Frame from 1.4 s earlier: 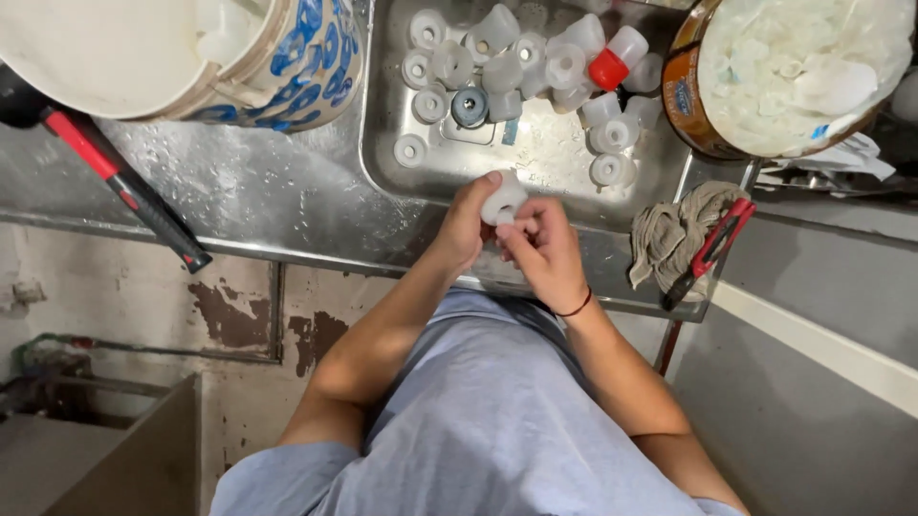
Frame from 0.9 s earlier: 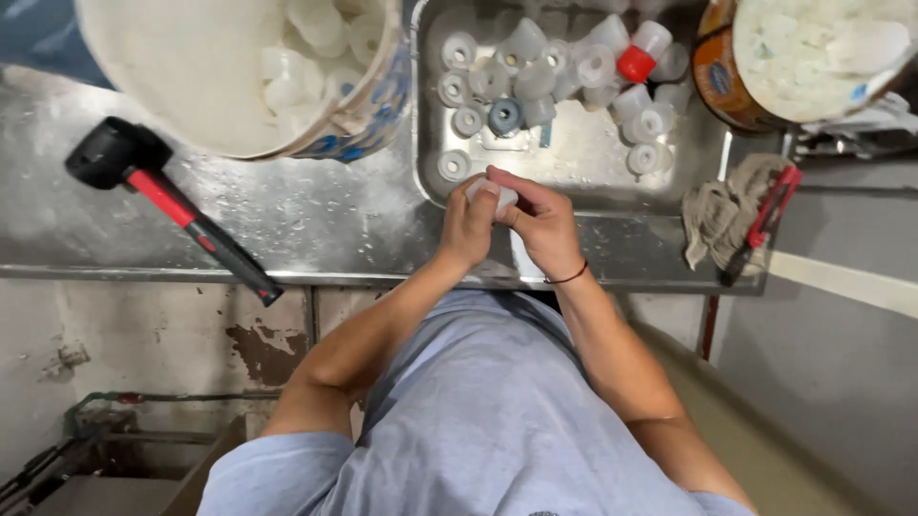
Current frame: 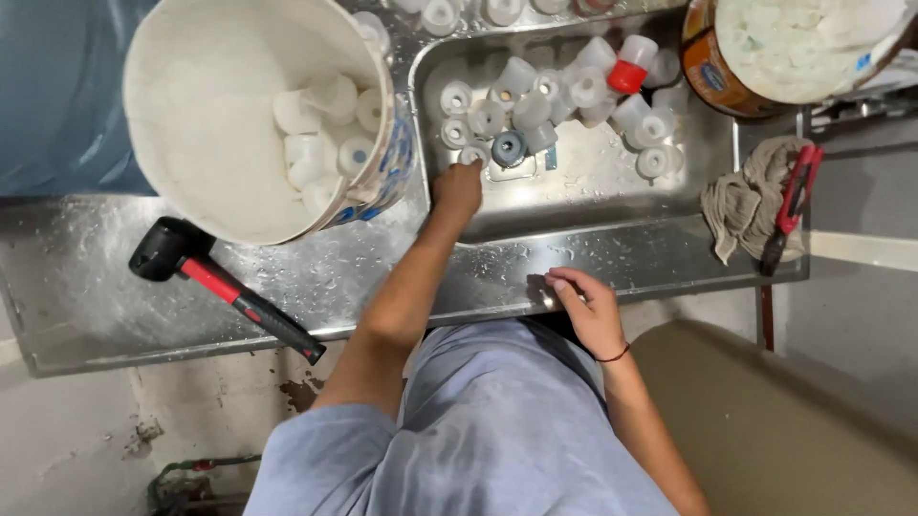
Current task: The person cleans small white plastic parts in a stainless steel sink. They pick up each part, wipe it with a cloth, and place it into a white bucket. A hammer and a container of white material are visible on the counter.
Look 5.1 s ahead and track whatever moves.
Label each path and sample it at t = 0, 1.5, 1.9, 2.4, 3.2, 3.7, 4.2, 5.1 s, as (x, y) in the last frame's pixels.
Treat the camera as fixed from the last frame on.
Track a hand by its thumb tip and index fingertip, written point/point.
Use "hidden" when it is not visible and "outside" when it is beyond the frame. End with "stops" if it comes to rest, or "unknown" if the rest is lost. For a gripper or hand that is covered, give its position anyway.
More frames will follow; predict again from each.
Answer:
white plastic cap: (473, 156) (548, 260) (520, 236) (453, 252) (508, 256) (614, 202) (618, 217) hidden
left hand: (476, 178)/(480, 164) (552, 286)/(561, 237) (517, 253)/(522, 234) (478, 269)/(444, 265) (534, 268)/(509, 253) (603, 183)/(612, 202) (606, 201)/(621, 222) (516, 187)/(505, 160)
right hand: (558, 282)/(550, 270) (555, 268)/(553, 277) (632, 258)/(621, 255) (542, 212)/(548, 197) (778, 29)/(786, 17) (640, 212)/(655, 206) (624, 226)/(610, 196) (572, 267)/(570, 248)

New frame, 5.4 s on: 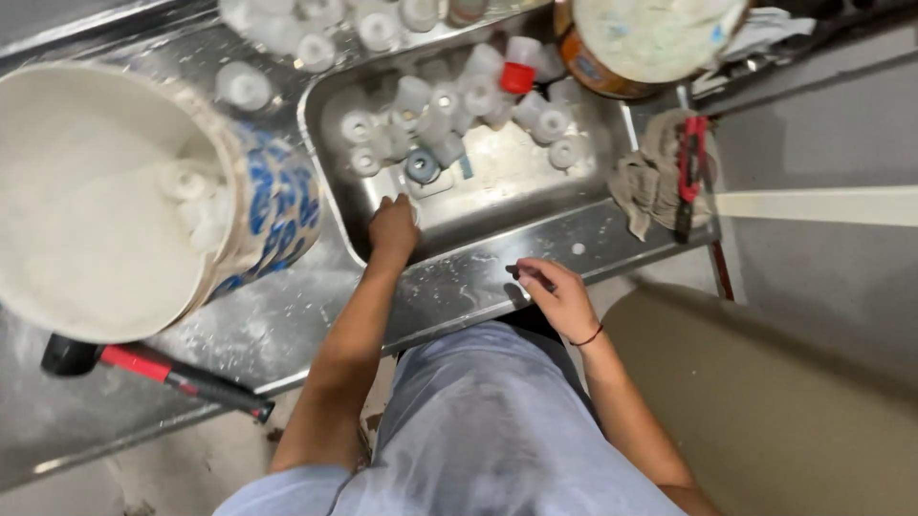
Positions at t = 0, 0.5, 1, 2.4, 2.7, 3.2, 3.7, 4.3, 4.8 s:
white plastic cap: hidden (465, 225) (511, 204) (394, 275) (6, 301) hidden hidden hidden hidden
white plastic cap: (364, 159) (364, 159) (364, 159) (364, 159) (364, 159) (371, 162) (418, 175) (499, 198) (510, 208)
left hand: (413, 230)/(403, 201) (482, 231)/(451, 211) (483, 188)/(515, 190) (390, 264)/(386, 272) (175, 306)/outside (377, 185)/(373, 181) (423, 217)/(418, 218) (474, 187)/(506, 195) (489, 200)/(514, 218)
right hand: (522, 279)/(518, 263) (665, 18)/(660, 11) outside (403, 279)/(392, 243) (482, 273)/(475, 255) (536, 286)/(529, 274) (635, 12)/outside (592, 126)/(589, 119) (513, 223)/(494, 186)

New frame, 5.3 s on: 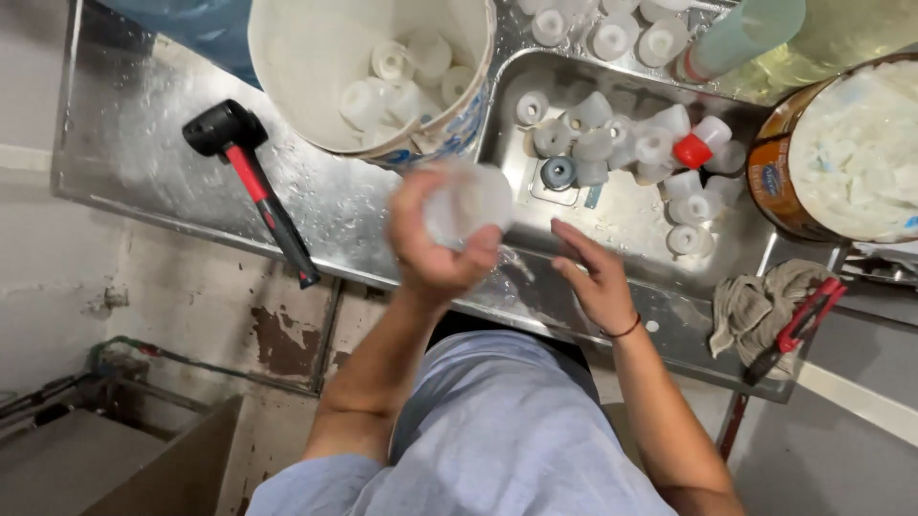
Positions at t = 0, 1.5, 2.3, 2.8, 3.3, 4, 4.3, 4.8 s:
white plastic cap: (552, 138) (585, 237) (647, 232) (602, 240) (505, 221) hidden hidden hidden
white plastic cap: hidden (549, 141) (549, 141) (549, 141) (549, 141) (549, 141) (546, 142) (625, 270)
left hand: (503, 229)/(442, 170) (563, 249)/(572, 250) (635, 207)/(651, 238) (596, 221)/(593, 254) (516, 231)/(509, 204) (538, 172)/(546, 142) (545, 156)/(541, 149) (638, 274)/(611, 286)
right hand: (552, 261)/(553, 229) (847, 163)/(819, 143) (725, 235)/(731, 219) (597, 253)/(611, 212) (534, 247)/(556, 197) (586, 311)/(589, 292) (683, 312)/(682, 293) (822, 178)/(818, 172)

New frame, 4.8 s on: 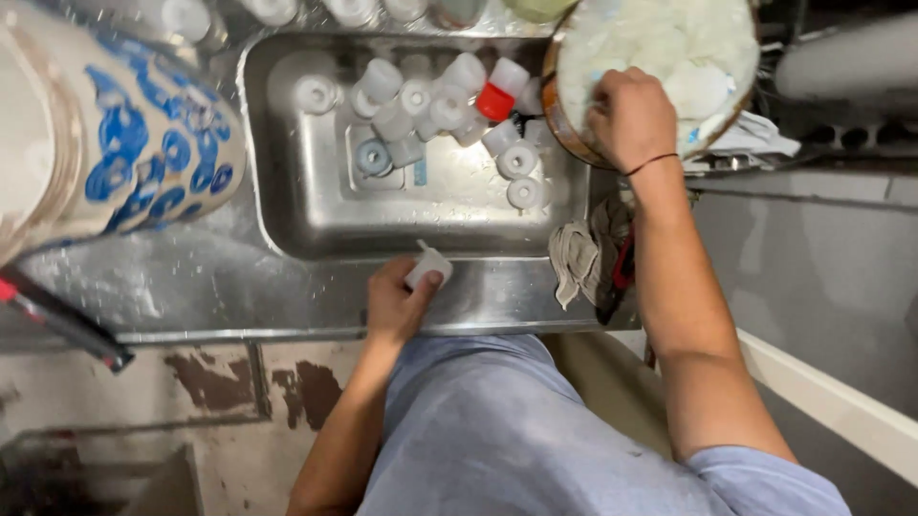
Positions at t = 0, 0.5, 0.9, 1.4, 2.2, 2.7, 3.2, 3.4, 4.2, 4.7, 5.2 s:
white plastic cap: (427, 269) (442, 239) (443, 259) (407, 238) (250, 290) hidden hidden hidden hidden hidden hidden
white plastic cap: (316, 95) (316, 95) (316, 95) (316, 95) (316, 95) (316, 95) (330, 93) (324, 117) (405, 236) (411, 257) (291, 289)
left hand: (436, 273)/(425, 286) (424, 221)/(449, 256) (426, 235)/(462, 253) (388, 215)/(420, 228) (226, 280)/(243, 295) (37, 352)/(25, 286) (327, 114)/(325, 113) (330, 140)/(331, 138) (389, 211)/(416, 224) (410, 222)/(434, 244) (323, 244)/(348, 252)
right hand: (602, 111)/(597, 106) (631, 137)/(629, 121) (602, 114)/(601, 94) (410, 264)/(416, 251) (255, 293)/(242, 263) (387, 299)/(380, 285) (477, 320)/(471, 308) (553, 240)/(553, 224) (599, 145)/(603, 125) (423, 265)/(444, 211) (314, 279)/(309, 254)

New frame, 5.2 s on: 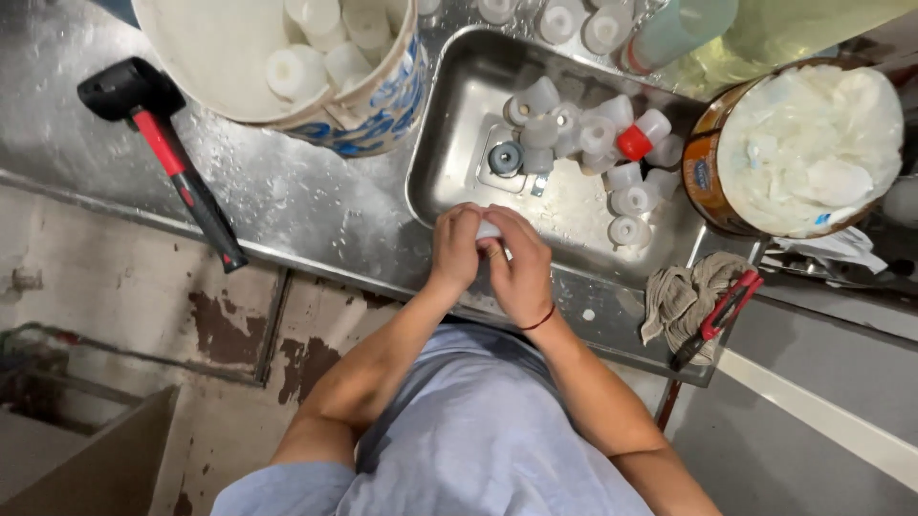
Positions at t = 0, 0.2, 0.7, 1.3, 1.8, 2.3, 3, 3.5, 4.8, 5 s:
white plastic cap: (488, 231) (442, 227) outside hidden hidden hidden hidden hidden hidden hidden
white plastic cap: (541, 96) (541, 96) (541, 96) (541, 96) (487, 180) (562, 242) (563, 245) (445, 224) hidden hidden
white plastic cap: hidden hidden hidden hidden (527, 105) (527, 105) (527, 105) (527, 105) (497, 90) (486, 163)
left hand: (472, 214)/(485, 229) (447, 207)/(460, 218) (211, 138)/(128, 78) (493, 125)/(506, 119) (495, 179)/(475, 189) (549, 231)/(567, 235) (562, 220)/(574, 241) (466, 228)/(454, 206) (500, 115)/(499, 114) (493, 183)/(491, 190)
right hand: (480, 236)/(483, 213) (454, 228)/(449, 201) (535, 316)/(534, 303) (599, 334)/(600, 318) (774, 170)/(778, 155) (809, 179)/(811, 157) (562, 258)/(572, 215) (483, 240)/(494, 190) (677, 292)/(673, 283) (749, 238)/(757, 228)

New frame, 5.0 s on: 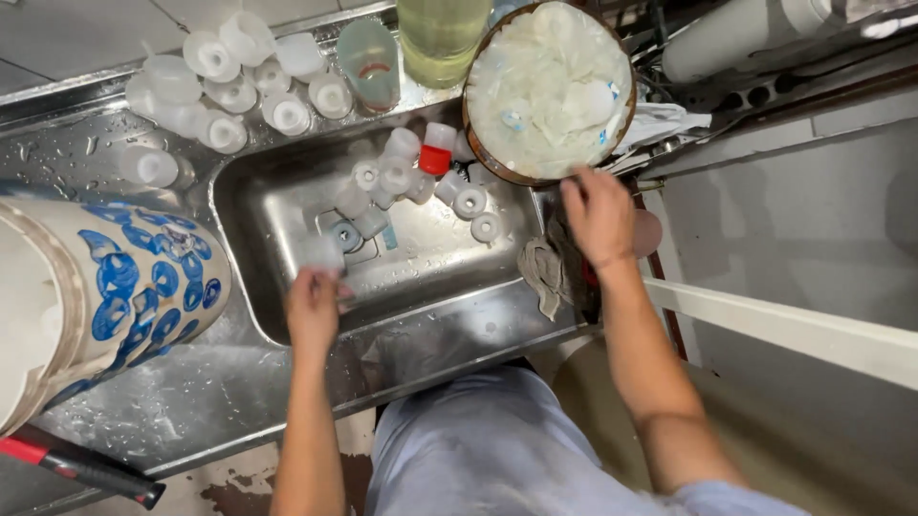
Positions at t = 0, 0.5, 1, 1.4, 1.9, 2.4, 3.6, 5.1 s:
white plastic cap: (320, 255) (407, 289) (388, 300) (312, 332) outside hidden hidden hidden
white plastic cap: (396, 175) (396, 175) (396, 175) (396, 175) (396, 175) (396, 175) (428, 233) (304, 370)
left hand: (332, 272)/(336, 277) (374, 282)/(412, 279) (371, 288)/(395, 309) (279, 329)/(305, 351) outside (366, 278)/(368, 265) (446, 261)/(401, 221) (296, 405)/(262, 391)
right hand: (564, 185)/(567, 171) (574, 172)/(563, 164) (381, 329)/(395, 327) (282, 361)/(278, 338) (334, 343)/(328, 320) (460, 331)/(453, 320) (589, 140)/(600, 129) (322, 371)/(310, 344)

